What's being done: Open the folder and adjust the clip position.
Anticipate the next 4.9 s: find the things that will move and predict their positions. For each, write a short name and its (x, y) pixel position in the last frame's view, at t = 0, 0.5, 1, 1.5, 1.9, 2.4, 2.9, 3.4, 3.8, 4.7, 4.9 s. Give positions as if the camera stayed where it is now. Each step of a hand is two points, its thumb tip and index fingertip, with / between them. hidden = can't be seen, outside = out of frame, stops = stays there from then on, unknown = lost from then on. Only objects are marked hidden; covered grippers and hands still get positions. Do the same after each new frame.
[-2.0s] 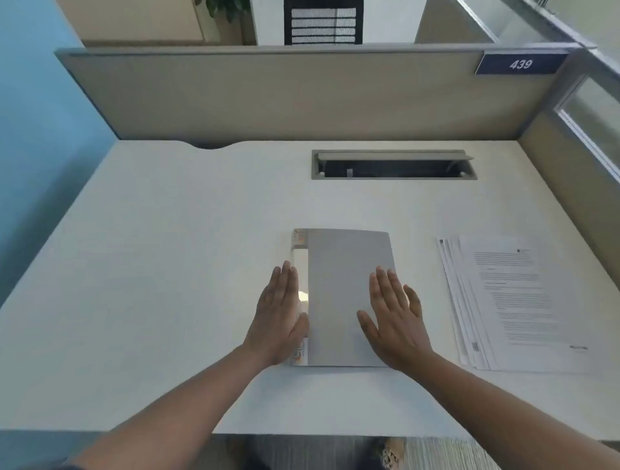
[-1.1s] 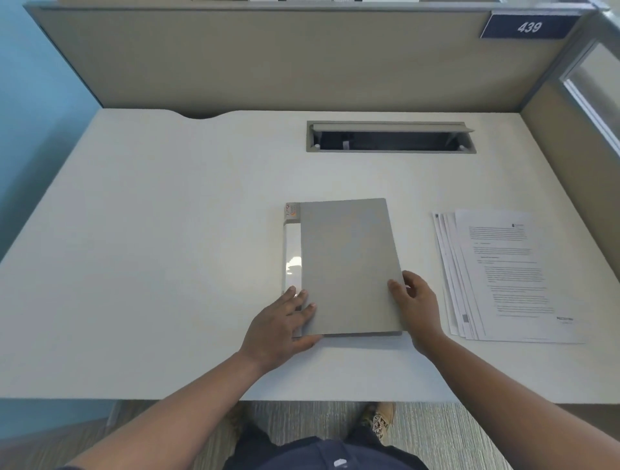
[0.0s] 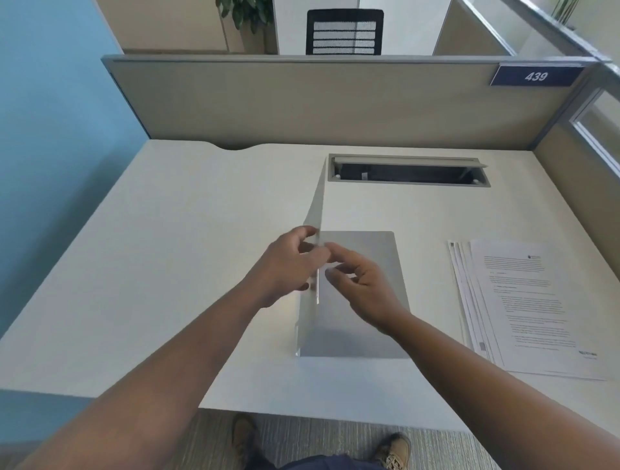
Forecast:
gray folder with metal clip: (339, 294) (299, 288) (296, 290) (298, 289) (301, 285) stops
left hand: (327, 249)/(321, 231) (224, 260)/(222, 238) (216, 297)/(193, 267) (266, 312)/(274, 293) (307, 296)/(301, 277) (308, 299)/(300, 279) (308, 298)/(301, 278) (303, 271)/(307, 271) (307, 250)/(311, 254) (297, 262)/(310, 250) (295, 265)/(311, 250)
right hand: (328, 270)/(323, 247) (334, 324)/(343, 282) (335, 334)/(339, 289) (337, 332)/(341, 290) (341, 328)/(345, 300) (343, 327)/(347, 306) stops

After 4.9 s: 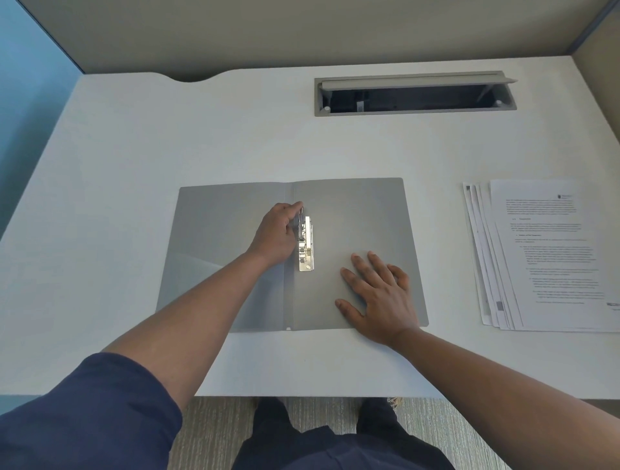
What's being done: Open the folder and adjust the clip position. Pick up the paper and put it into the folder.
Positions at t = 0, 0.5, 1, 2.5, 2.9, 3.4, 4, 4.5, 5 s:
stack of printed papers: (542, 254) (542, 254) (542, 254) (562, 261) (560, 262) (566, 263) (490, 231) (413, 238) (396, 245)
left hand: (282, 229)/(299, 208) (285, 232)/(308, 215) (408, 237)/(418, 222) (519, 236)/(508, 232) (522, 241)/(522, 232) (512, 244)/(518, 241) (444, 231)/(439, 218) (365, 237)/(364, 225) (345, 262)/(338, 253)
right hand: (342, 297)/(347, 271) (352, 286)/(353, 264) (504, 265)/(504, 244) (519, 281)/(524, 257) (518, 281)/(525, 257) (518, 281)/(525, 256) (540, 250)/(563, 240) (462, 248)/(442, 239) (436, 258)/(423, 244)

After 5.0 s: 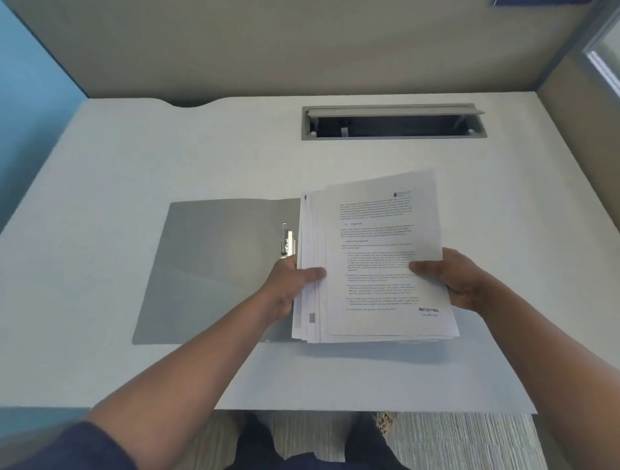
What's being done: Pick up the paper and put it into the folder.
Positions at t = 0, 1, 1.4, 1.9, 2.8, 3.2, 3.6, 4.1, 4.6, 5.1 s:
stack of printed papers: (373, 259) (354, 261) (347, 264) (340, 266) stops
left hand: (324, 275)/(319, 266) (292, 286)/(284, 284) (286, 285)/(285, 284) (286, 286)/(289, 286) (309, 311)/(298, 289) (326, 338)/(292, 280) (327, 330)/(297, 284) (328, 334)/(305, 297) (327, 336)/(305, 296) (326, 339)/(299, 291)
right hand: (411, 272)/(400, 259) (388, 269)/(382, 256) (385, 259)/(386, 243) (379, 269)/(370, 248) (384, 283)/(389, 265) (378, 300)/(376, 269) (388, 300)/(376, 274) (383, 299)/(378, 274) (366, 338)/(386, 271) (369, 338)/(387, 268)

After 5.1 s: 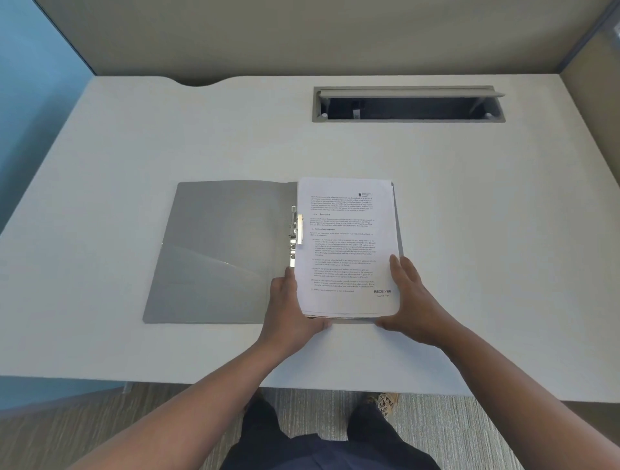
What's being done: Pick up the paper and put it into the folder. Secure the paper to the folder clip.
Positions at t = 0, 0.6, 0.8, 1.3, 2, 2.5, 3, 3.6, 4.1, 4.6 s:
left hand: (334, 322)/(308, 274) (330, 317)/(308, 275) (329, 318)/(307, 272) (328, 316)/(308, 275) (328, 316)/(311, 277) (327, 317)/(310, 284) (325, 316)/(302, 287) (307, 233)/(290, 233) (300, 196)/(299, 192) (300, 200)/(299, 196)
right hand: (376, 322)/(397, 254) (373, 319)/(397, 256) (373, 319)/(397, 257) (372, 318)/(399, 259) (372, 317)/(397, 262) (372, 318)/(396, 262) (372, 317)/(396, 264) (386, 261)/(395, 248) (390, 208)/(403, 200) (392, 204)/(396, 197)

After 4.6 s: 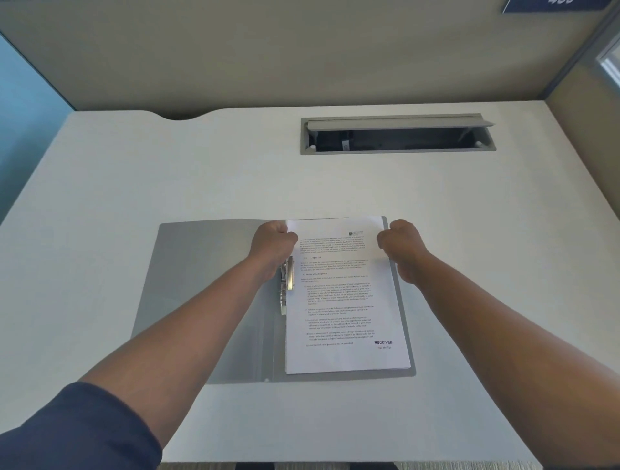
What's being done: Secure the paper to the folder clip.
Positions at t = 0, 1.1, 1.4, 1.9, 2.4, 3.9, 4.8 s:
left hand: (290, 241)/(288, 239) (292, 238)/(289, 231) (291, 240)/(289, 230) (296, 236)/(289, 221) (359, 243)/(362, 216) (384, 234)/(366, 223) (384, 229)/(385, 221)
right hand: (387, 244)/(390, 237) (390, 244)/(392, 233) (390, 242)/(394, 230) (391, 280)/(395, 250) (397, 373)/(388, 329) (395, 369)/(393, 336) (390, 371)/(389, 332)

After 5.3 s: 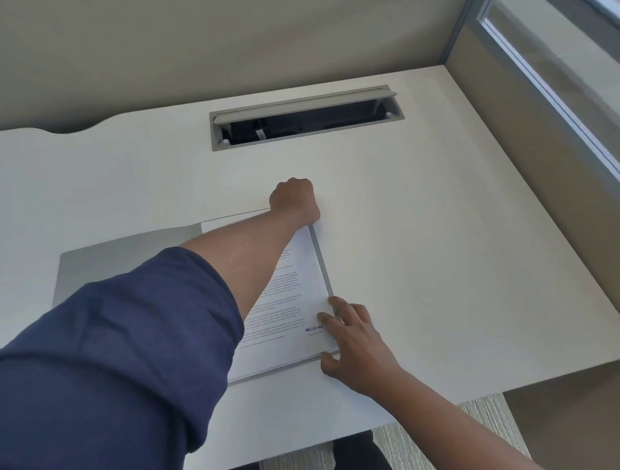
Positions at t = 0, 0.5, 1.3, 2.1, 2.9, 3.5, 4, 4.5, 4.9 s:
left hand: (300, 211)/(303, 208) (306, 206)/(302, 201) (255, 383)/(238, 342) (248, 384)/(238, 362) (246, 381)/(234, 361) stops
right hand: (323, 351)/(320, 313) (321, 353)/(322, 314) (315, 354)/(321, 295) (313, 361)/(315, 306) (314, 364)/(318, 311) (310, 362)/(307, 316) (313, 365)/(312, 322) (318, 366)/(317, 327) (319, 366)/(320, 327)

